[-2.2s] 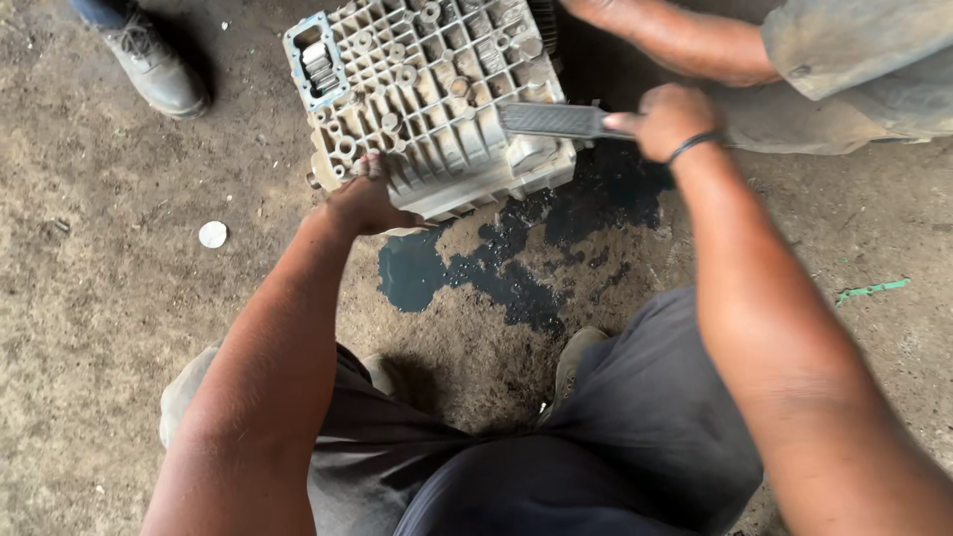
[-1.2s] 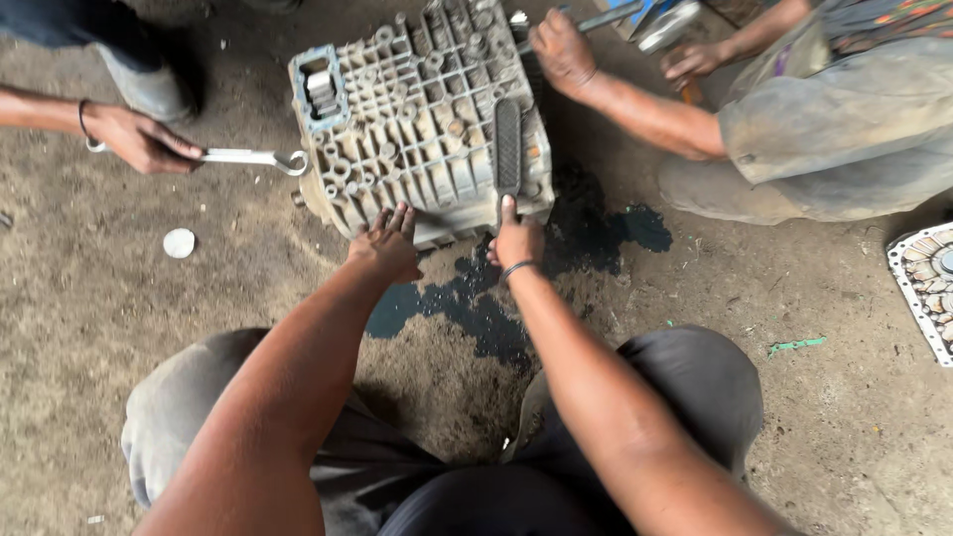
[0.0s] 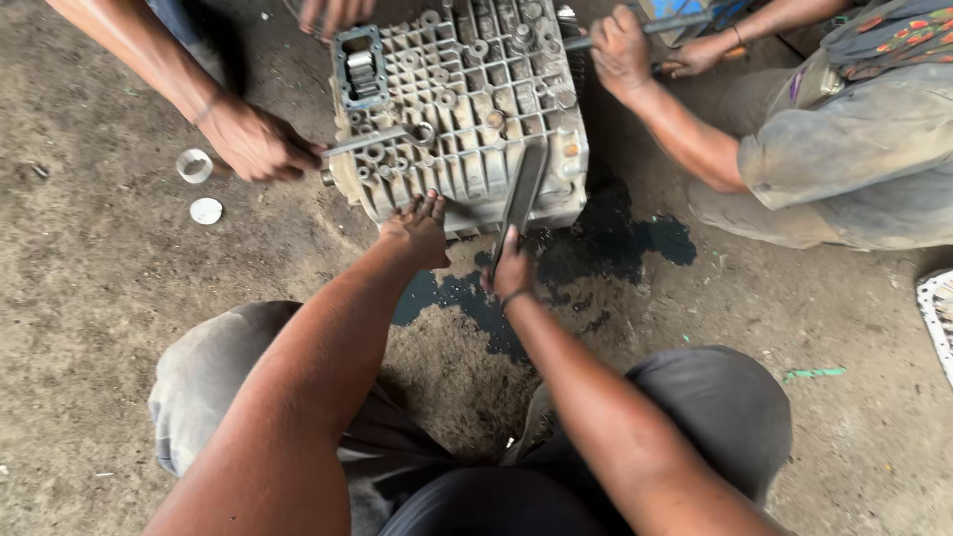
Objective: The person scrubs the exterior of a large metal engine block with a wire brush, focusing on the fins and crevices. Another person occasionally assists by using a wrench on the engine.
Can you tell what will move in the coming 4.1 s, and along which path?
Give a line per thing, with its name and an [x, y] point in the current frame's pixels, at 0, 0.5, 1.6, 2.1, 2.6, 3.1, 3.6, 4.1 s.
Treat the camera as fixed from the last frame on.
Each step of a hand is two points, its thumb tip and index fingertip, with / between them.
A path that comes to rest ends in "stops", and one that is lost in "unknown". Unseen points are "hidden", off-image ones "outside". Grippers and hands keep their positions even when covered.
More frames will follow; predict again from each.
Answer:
dark flat-backed wire brush: [520, 204] [499, 217] [549, 188] [543, 198] [557, 191] stops
left hand: [450, 261]/[441, 195] [450, 261]/[440, 194] [460, 251]/[444, 192] [440, 239]/[425, 189] [462, 266]/[438, 196] [461, 259]/[438, 193] stops
right hand: [514, 219]/[501, 241] [499, 235]/[494, 263] [571, 203]/[583, 211] [568, 207]/[574, 198] [582, 198]/[584, 194] [579, 200]/[580, 197] stops

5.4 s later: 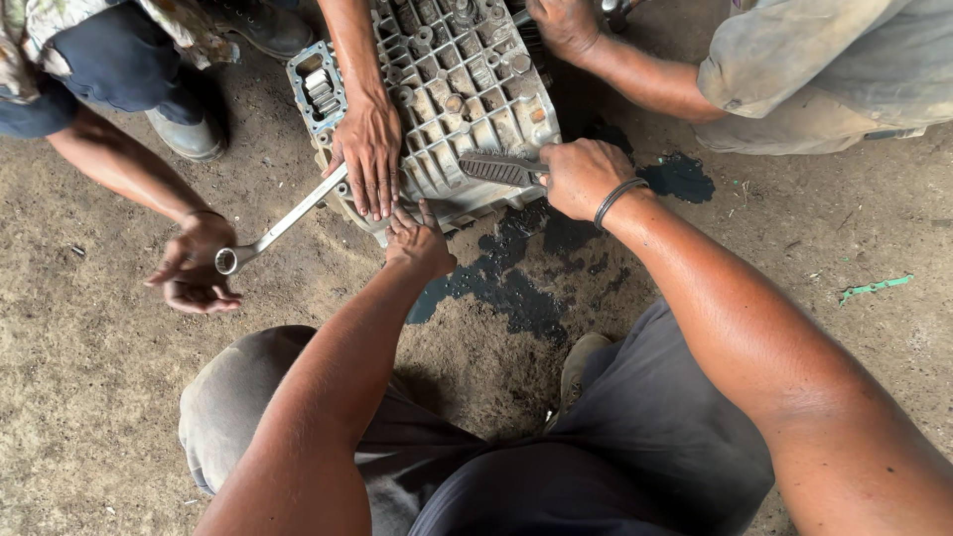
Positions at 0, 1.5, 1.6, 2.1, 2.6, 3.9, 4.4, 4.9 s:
dark flat-backed wire brush: [515, 171] [520, 177] [528, 185] [542, 189] [567, 177] [550, 193] stops
left hand: [448, 262]/[417, 196] [530, 308]/[511, 279] [542, 324]/[524, 294] [556, 316]/[548, 277] [500, 304]/[484, 291] [495, 293]/[475, 277] [499, 297]/[476, 282] [500, 298]/[483, 285]
right hand: [545, 179]/[543, 168] [544, 179]/[549, 171] [553, 184]/[556, 175] [576, 183]/[575, 170] [600, 173]/[608, 171] [575, 189]/[580, 178] stops

